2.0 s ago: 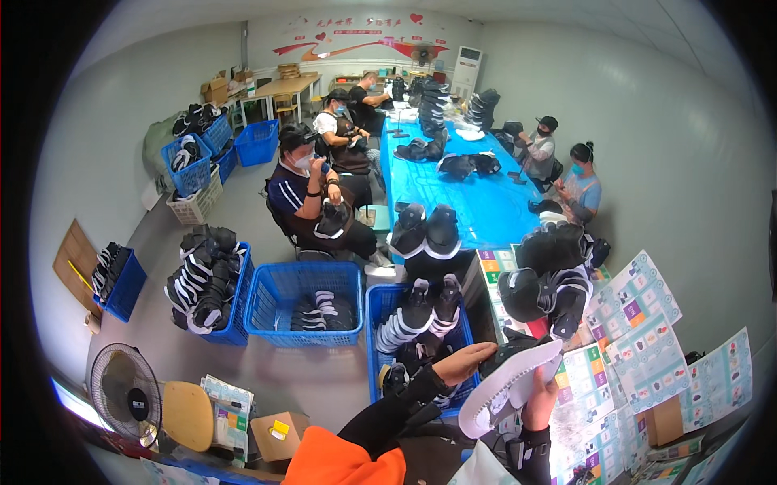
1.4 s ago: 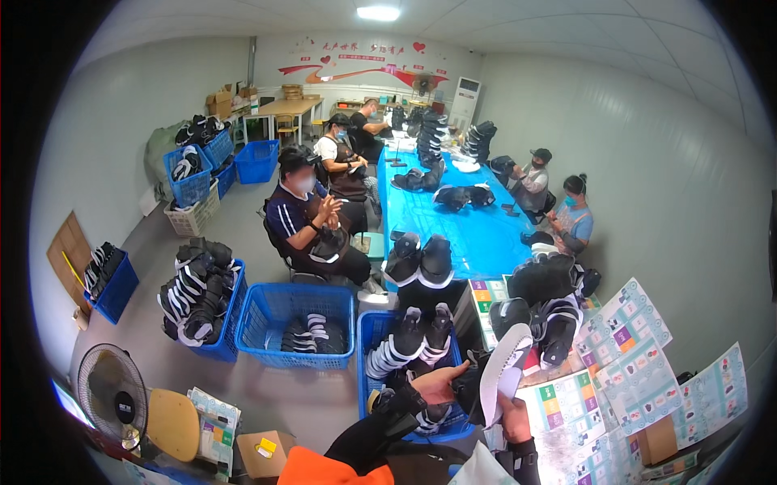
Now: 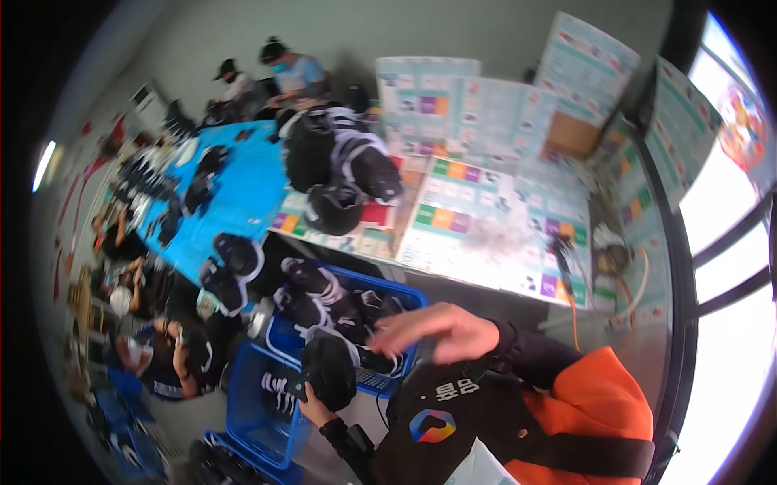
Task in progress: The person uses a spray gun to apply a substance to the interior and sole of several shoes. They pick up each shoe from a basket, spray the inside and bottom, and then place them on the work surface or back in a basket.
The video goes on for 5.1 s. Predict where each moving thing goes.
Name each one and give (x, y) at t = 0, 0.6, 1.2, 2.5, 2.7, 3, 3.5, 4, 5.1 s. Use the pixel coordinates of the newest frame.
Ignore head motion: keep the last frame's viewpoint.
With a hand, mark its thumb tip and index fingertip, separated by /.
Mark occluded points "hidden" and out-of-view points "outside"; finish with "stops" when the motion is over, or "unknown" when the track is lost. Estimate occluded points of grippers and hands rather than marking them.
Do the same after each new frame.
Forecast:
black sneaker with white sole: (329, 366) (415, 311) (496, 239) (476, 243) (482, 240) (483, 238) (479, 236) (479, 238) (492, 225)
metal spray gun with hoses: (562, 255) (562, 255) (561, 247) (543, 218) (543, 218) (545, 218) (538, 225) (540, 221) (549, 230)
left hand: (305, 383)/(306, 381) (386, 310)/(386, 309) (477, 229)/(484, 231) (458, 225)/(453, 229) (461, 217)/(464, 227) (462, 216)/(465, 225) (457, 216)/(461, 225) (457, 219)/(458, 226) (473, 204)/(477, 208)
right hand: (429, 388)/(403, 375) (506, 275)/(504, 269) (555, 273)/(563, 256) (541, 234)/(536, 235) (540, 235)/(537, 236) (542, 236)/(538, 237) (537, 243)/(534, 245) (536, 238)/(533, 241) (546, 248)/(541, 250)

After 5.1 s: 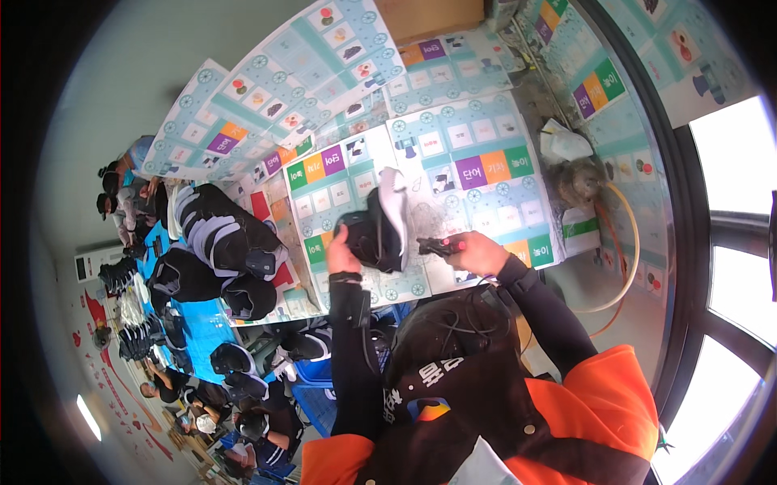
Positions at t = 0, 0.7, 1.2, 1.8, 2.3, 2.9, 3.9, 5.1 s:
black sneaker with white sole: (380, 226) (380, 224) (379, 223) (379, 228) (380, 234) (376, 233) (383, 229) (406, 225)
metal spray gun with hoses: (439, 246) (430, 237) (429, 232) (428, 236) (428, 242) (570, 238) (591, 249) (545, 241)
left hand: (341, 223)/(351, 217) (343, 226)/(348, 217) (344, 219)/(350, 216) (347, 224)/(347, 219) (350, 228)/(345, 215) (351, 228)/(349, 212) (353, 228)/(345, 214) (498, 274)/(498, 261)
right hand: (453, 255)/(449, 250) (447, 246)/(440, 243) (443, 241)/(440, 241) (442, 246)/(441, 246) (443, 250)/(439, 249) (576, 263)/(560, 259) (593, 277)/(582, 277) (559, 273)/(534, 273)

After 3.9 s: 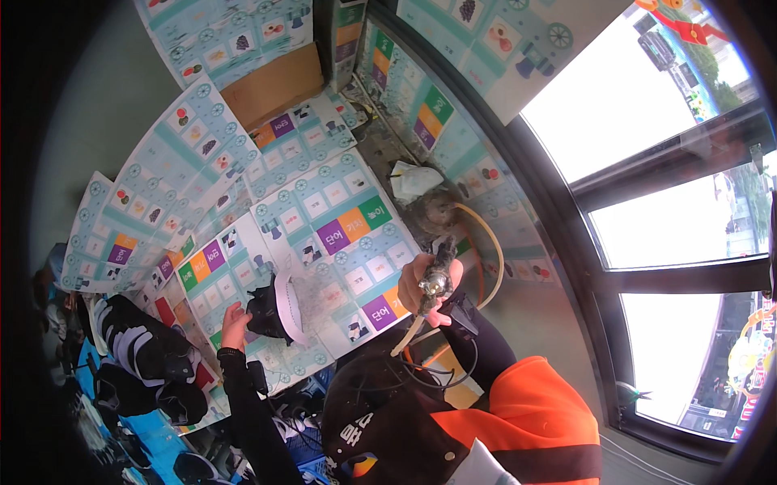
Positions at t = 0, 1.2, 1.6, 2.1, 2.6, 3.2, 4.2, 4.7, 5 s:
metal spray gun with hoses: (437, 275) (396, 282) (397, 286) (396, 287) (394, 285) (393, 285) (411, 269) (416, 268) (428, 263)
left hand: (248, 315)/(239, 303) (336, 328)/(323, 318) (355, 322)/(347, 311) (351, 321)/(350, 316) (346, 324)/(340, 309) (344, 314)/(345, 310) (217, 318)/(269, 309) (242, 307)/(266, 300) (254, 386)/(245, 375)
right hand: (450, 299)/(435, 303) (421, 306)/(395, 313) (424, 306)/(394, 314) (422, 308)/(395, 317) (420, 306)/(390, 315) (420, 306)/(391, 314) (431, 294)/(408, 294) (437, 287)/(414, 292) (448, 283)/(423, 284)

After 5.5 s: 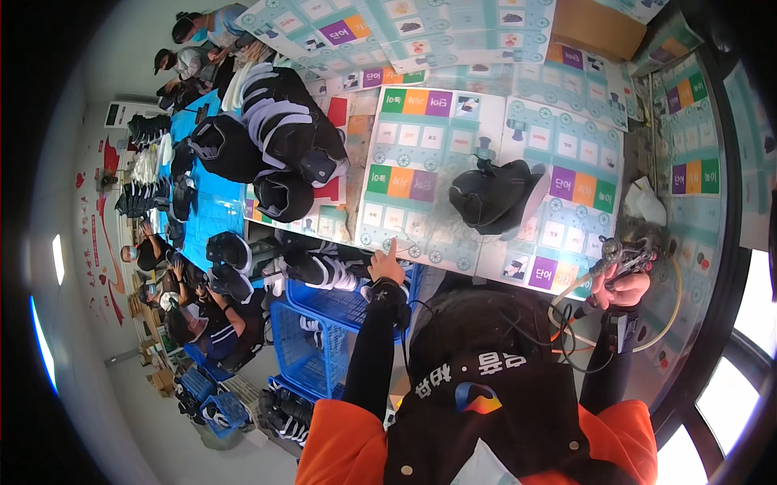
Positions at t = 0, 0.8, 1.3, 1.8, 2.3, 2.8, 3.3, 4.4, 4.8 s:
black sneaker with white sole: (497, 198) (497, 198) (497, 198) (497, 198) (497, 198) (497, 198) (497, 198) (494, 189) (515, 188)
metal spray gun with hoses: (624, 258) (619, 253) (606, 244) (608, 246) (615, 248) (629, 266) (666, 307) (669, 326) (647, 306)
left hand: (394, 264)/(391, 240) (360, 254)/(368, 255) (379, 239)/(373, 250) (362, 246)/(357, 248) (379, 245)/(391, 249) (417, 264)/(420, 259) (469, 168)/(443, 158) (484, 165)/(458, 161) (657, 293)/(673, 285)
right hand: (626, 288)/(607, 274) (622, 284)/(604, 266) (610, 280)/(592, 262) (609, 281)/(588, 261) (615, 282)/(597, 263) (625, 293)/(608, 275) (650, 326)/(657, 310) (654, 342)/(660, 331) (643, 331)/(638, 317)

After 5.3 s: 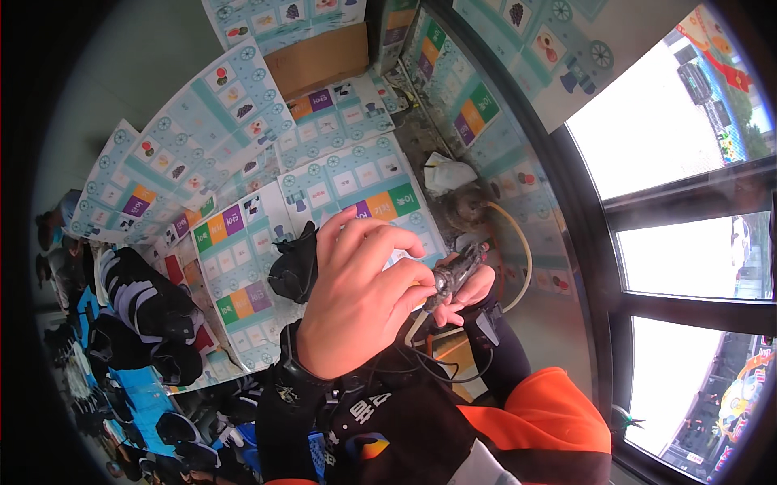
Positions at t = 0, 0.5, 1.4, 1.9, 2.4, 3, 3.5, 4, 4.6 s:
black sneaker with white sole: (294, 266) (294, 266) (294, 266) (294, 266) (294, 266) (294, 266) (304, 263) (283, 270) (263, 300)
metal spray gun with hoses: (456, 274) (462, 278) (465, 276) (450, 257) (436, 252) (391, 257) (392, 278) (335, 284) (327, 301)
left hand: (420, 294)/(416, 284) (342, 229)/(335, 228) (260, 286)/(275, 282) (233, 310)/(236, 303) (260, 363)/(252, 347) (246, 293)/(252, 303) (292, 247)/(279, 262) (260, 273)/(250, 278) (267, 297)/(259, 288)
right hand: (470, 297)/(443, 300) (478, 299)/(448, 305) (467, 304)/(468, 317) (465, 285)/(446, 287) (457, 278)/(428, 278) (403, 281)/(389, 278) (403, 295)/(401, 289) (349, 293)/(345, 289) (340, 301)/(337, 301)

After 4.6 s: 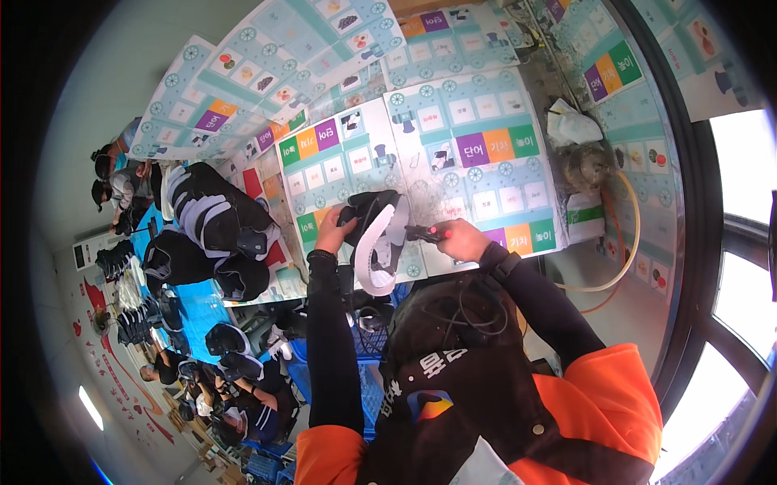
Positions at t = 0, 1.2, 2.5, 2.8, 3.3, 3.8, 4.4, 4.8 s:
black sneaker with white sole: (376, 236) (379, 239) (378, 239) (399, 219) (399, 225) (394, 230) (398, 234) (399, 238)
metal spray gun with hoses: (425, 234) (422, 234) (436, 231) (479, 213) (491, 214) (506, 212) (516, 194) (520, 194)
left hand: (356, 220)/(348, 209) (357, 216)/(351, 201) (347, 192)/(351, 194) (358, 180)/(365, 181) (355, 187)/(359, 190) (340, 189)/(353, 192) (346, 189)/(356, 194) (361, 197)/(364, 198)
right hand: (440, 238)/(436, 236) (435, 239)/(434, 242) (448, 251)/(442, 246) (489, 240)/(470, 231) (499, 249)/(480, 238) (519, 248)/(490, 236) (524, 222)/(497, 210) (538, 232)/(506, 214)

